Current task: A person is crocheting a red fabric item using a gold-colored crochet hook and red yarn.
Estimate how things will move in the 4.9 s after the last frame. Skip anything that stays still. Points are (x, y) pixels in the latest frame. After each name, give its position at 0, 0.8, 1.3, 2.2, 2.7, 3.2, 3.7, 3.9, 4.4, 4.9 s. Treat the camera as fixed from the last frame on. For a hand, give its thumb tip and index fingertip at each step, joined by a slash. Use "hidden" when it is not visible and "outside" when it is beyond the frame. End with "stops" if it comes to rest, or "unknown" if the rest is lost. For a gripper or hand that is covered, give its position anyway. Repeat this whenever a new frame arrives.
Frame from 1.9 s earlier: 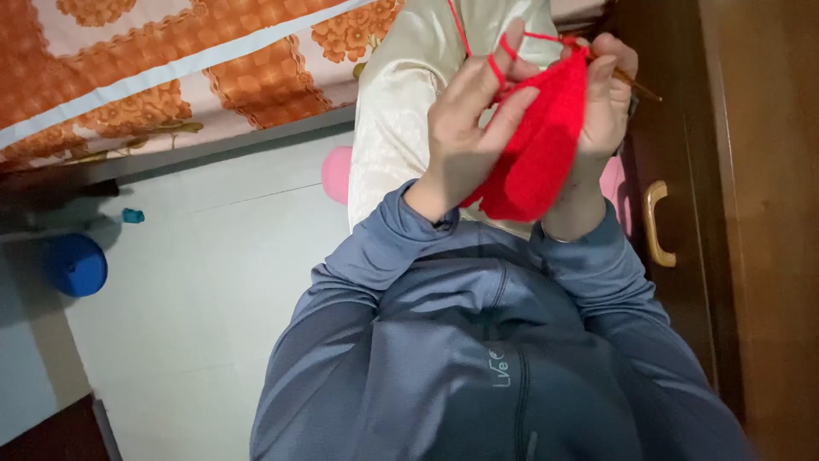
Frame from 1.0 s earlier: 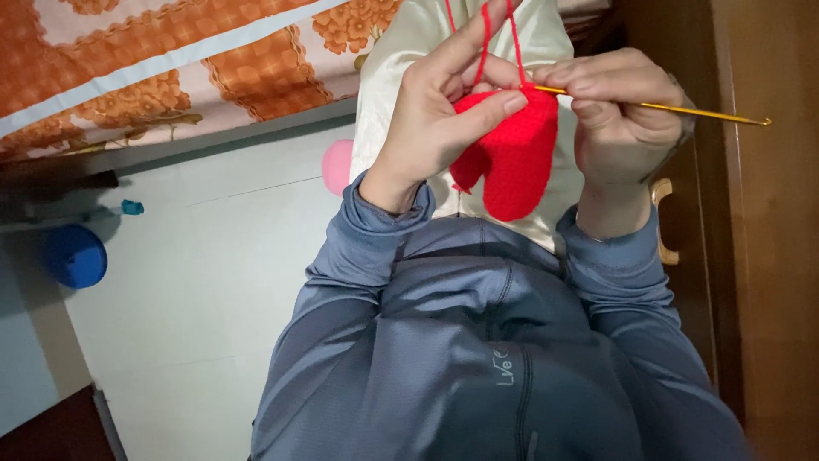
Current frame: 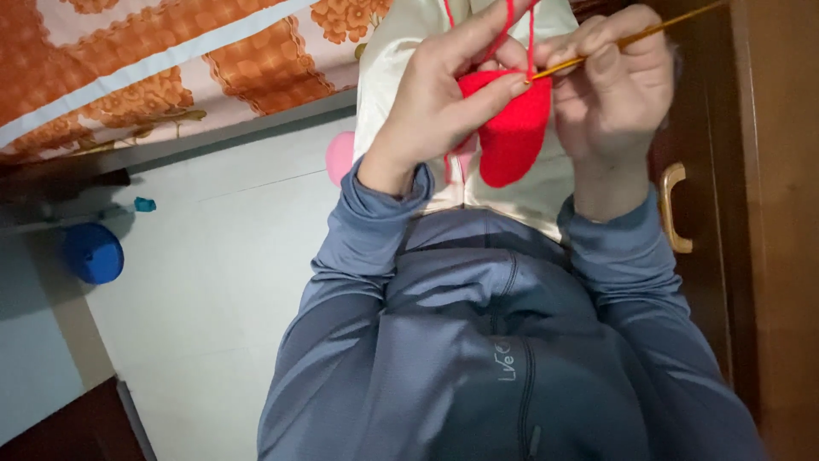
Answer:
red crocheted piece: (514, 128) (537, 140) (528, 132) (526, 136) (524, 133) (542, 141) (532, 141) (528, 143) (527, 141) (520, 138)
gold crochet hook: (627, 41) (630, 48) (647, 37) (675, 50) (684, 60) (652, 51) (643, 75) (637, 84) (631, 55) (665, 43)
left hand: (523, 79)/outside (539, 80)/(538, 0) (512, 75)/outside (512, 76)/outside (512, 72)/(529, 2) (516, 81)/outside (512, 85)/outside (526, 83)/outside (518, 94)/(541, 10) (509, 84)/(536, 11)
right hand: (597, 48)/(590, 49) (568, 59)/(566, 54) (590, 55)/(582, 50) (610, 64)/(606, 50) (614, 69)/(612, 56) (599, 53)/(597, 53) (577, 82)/(563, 72) (568, 91)/(559, 75) (587, 70)/(574, 64) (592, 68)/(583, 59)

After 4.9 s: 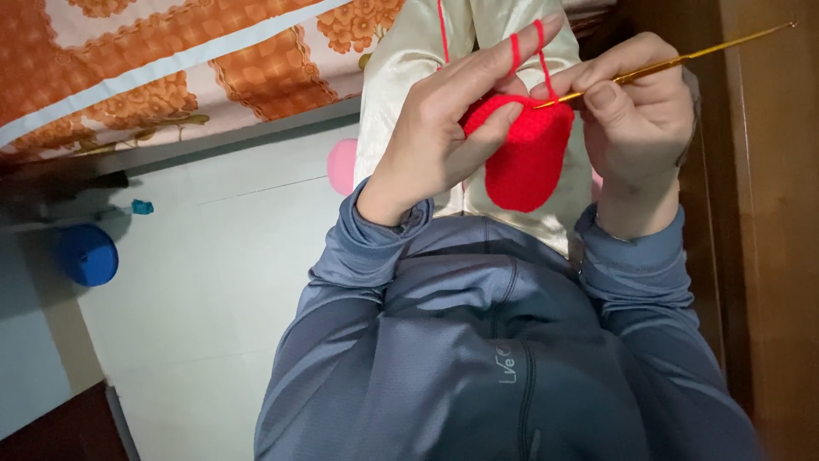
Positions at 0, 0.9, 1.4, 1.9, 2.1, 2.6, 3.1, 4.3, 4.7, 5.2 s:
red crocheted piece: (526, 150) (524, 148) (525, 143) (524, 137) (531, 143) (534, 143) (530, 141) (532, 146) (530, 139) (529, 120)
gold crochet hook: (664, 64) (666, 67) (667, 89) (625, 126) (654, 82) (648, 69) (648, 105) (660, 91) (646, 120) (611, 149)
left hand: (516, 99)/(543, 31) (513, 93)/(543, 28) (504, 94)/(544, 30) (518, 71)/(554, 33) (511, 76)/(533, 15) (512, 83)/(534, 15) (513, 79)/(531, 15) (517, 88)/(540, 27) (509, 82)/(556, 35) (527, 74)/(514, 0)
right hand: (595, 85)/(586, 77) (600, 86)/(590, 75) (580, 96)/(567, 87) (548, 88)/(543, 83) (571, 73)/(568, 79) (579, 75)/(573, 74) (583, 102)/(569, 91) (600, 86)/(594, 84) (579, 95)/(567, 87) (560, 96)/(553, 70)

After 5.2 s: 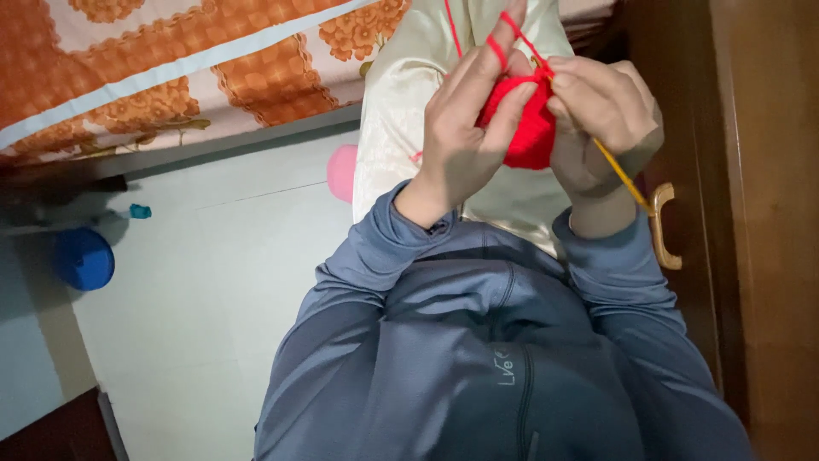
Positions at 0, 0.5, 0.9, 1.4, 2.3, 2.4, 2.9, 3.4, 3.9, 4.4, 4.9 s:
red crocheted piece: (527, 125) (520, 143) (518, 134) (538, 145) (535, 145) (536, 145) (533, 152) (538, 154) (541, 158) (541, 163) (546, 174)
gold crochet hook: (607, 154) (598, 153) (623, 145) (638, 110) (642, 108) (643, 108) (640, 139) (636, 130) (644, 121) (626, 78) (621, 91)
left hand: (526, 81)/(514, 10) (528, 85)/(528, 10) (514, 72)/(524, 24) (525, 74)/(538, 34) (517, 106)/(542, 98) (518, 106)/(542, 91) (515, 108)/(529, 83) (529, 96)/(547, 49) (539, 99)/(547, 59) (538, 117)/(558, 111) (496, 116)/(497, 114)
right hand: (558, 102)/(550, 78) (558, 111)/(552, 106) (577, 122)/(568, 115) (592, 98)/(588, 92) (593, 85)/(583, 74) (594, 86)/(583, 76) (596, 120)/(582, 101) (605, 121)/(596, 102) (599, 108)/(583, 96) (624, 73)/(604, 50) (611, 93)/(595, 100)

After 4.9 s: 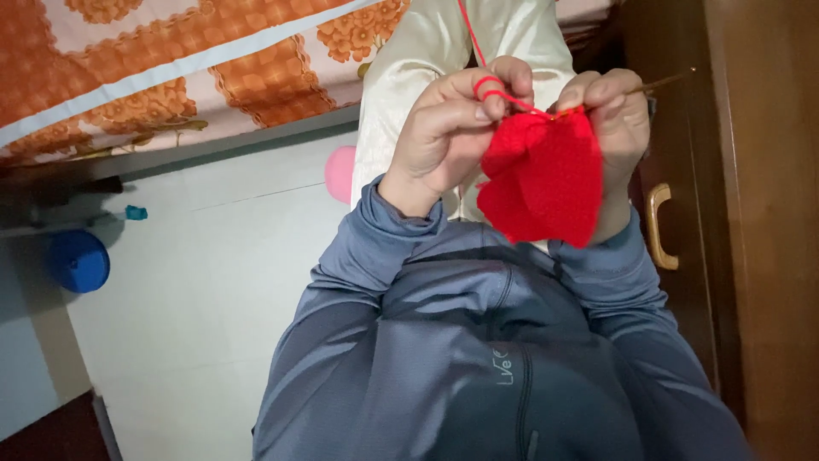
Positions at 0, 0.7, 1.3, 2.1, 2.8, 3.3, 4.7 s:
red crocheted piece: (544, 177) (522, 157) (497, 179) (528, 155) (535, 170) (539, 171) (541, 172)
gold crochet hook: (617, 95) (644, 123) (661, 120) (639, 99) (634, 103) (640, 93) (643, 90)
left hand: (494, 119)/(495, 117) (531, 106)/(537, 52) (516, 123)/(540, 67) (540, 107)/(549, 63) (532, 99)/(560, 68) (504, 141)/(536, 108) (511, 115)/(496, 12)
right hand: (608, 96)/(592, 103) (591, 109)/(578, 93) (602, 106)/(583, 114) (586, 97)/(570, 90) (558, 100)/(553, 94) (577, 96)/(562, 95) (585, 97)/(570, 96)

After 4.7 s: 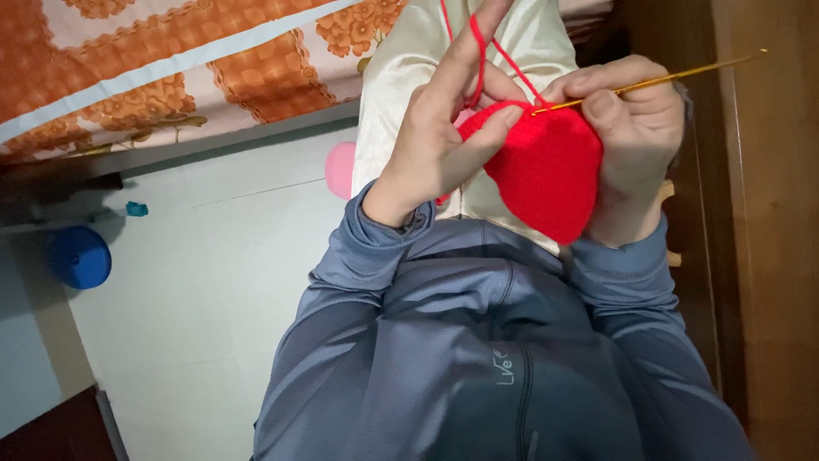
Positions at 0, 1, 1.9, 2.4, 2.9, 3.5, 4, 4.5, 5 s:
red crocheted piece: (544, 166) (530, 138) (530, 145) (541, 150) (534, 166) (520, 158) (498, 171) (528, 151) (538, 158)
gold crochet hook: (649, 82) (610, 153) (641, 154) (633, 112) (581, 72) (653, 112) (673, 106) (633, 93) (640, 69)
left hand: (513, 109)/(498, 3) (526, 78)/(548, 38) (515, 90)/outside (529, 91)/(520, 29) (537, 94)/(523, 50) (537, 113)/(532, 17) (529, 122)/(546, 50) (539, 102)/(544, 15) (529, 100)/(550, 23)
right hand: (589, 90)/(574, 89) (559, 101)/(544, 85) (589, 119)/(572, 118) (588, 104)/(574, 87) (600, 77)/(579, 51) (583, 108)/(572, 94) (590, 109)/(573, 110) (576, 100)/(559, 90) (598, 77)/(580, 78)

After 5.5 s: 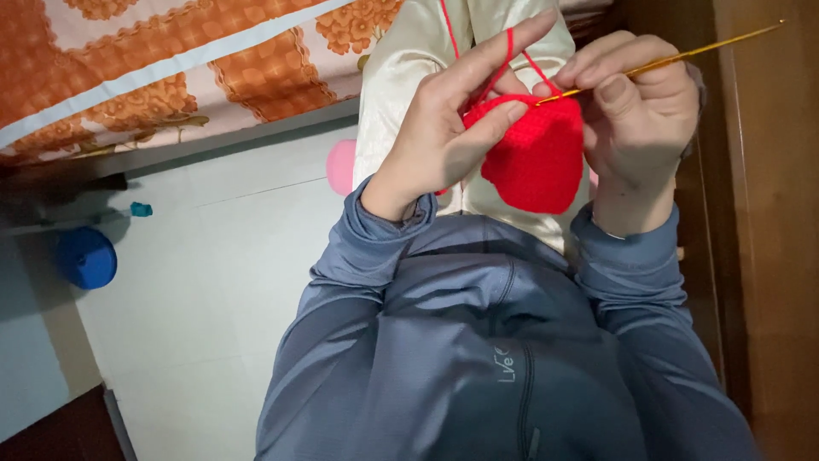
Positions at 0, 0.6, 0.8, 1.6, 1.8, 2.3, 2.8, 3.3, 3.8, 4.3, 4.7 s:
red crocheted piece: (534, 151) (528, 142) (528, 136) (523, 148) (518, 140) (522, 125) (544, 120) (512, 141) (500, 150) (487, 157) (485, 154)
gold crochet hook: (659, 63) (683, 71) (670, 87) (598, 134) (630, 149) (645, 102) (615, 63) (616, 102) (652, 106) (667, 106) (664, 66)
left hand: (523, 100)/(542, 20) (517, 88)/(534, 16) (516, 83)/(537, 17) (545, 86)/(553, 1) (529, 75)/(533, 5) (514, 69)/(531, 19) (548, 96)/(558, 60) (535, 97)/outside (523, 96)/(531, 14) (512, 108)/(538, 33) (520, 114)/(547, 39)
right hand: (611, 73)/(589, 82) (599, 81)/(582, 71) (587, 76)/(568, 73) (564, 80)/(578, 110) (583, 116)/(565, 108) (597, 96)/(577, 84) (601, 56)/(579, 43) (565, 89)/(553, 77) (580, 89)/(566, 91) (586, 95)/(576, 105) (611, 72)/(586, 83)

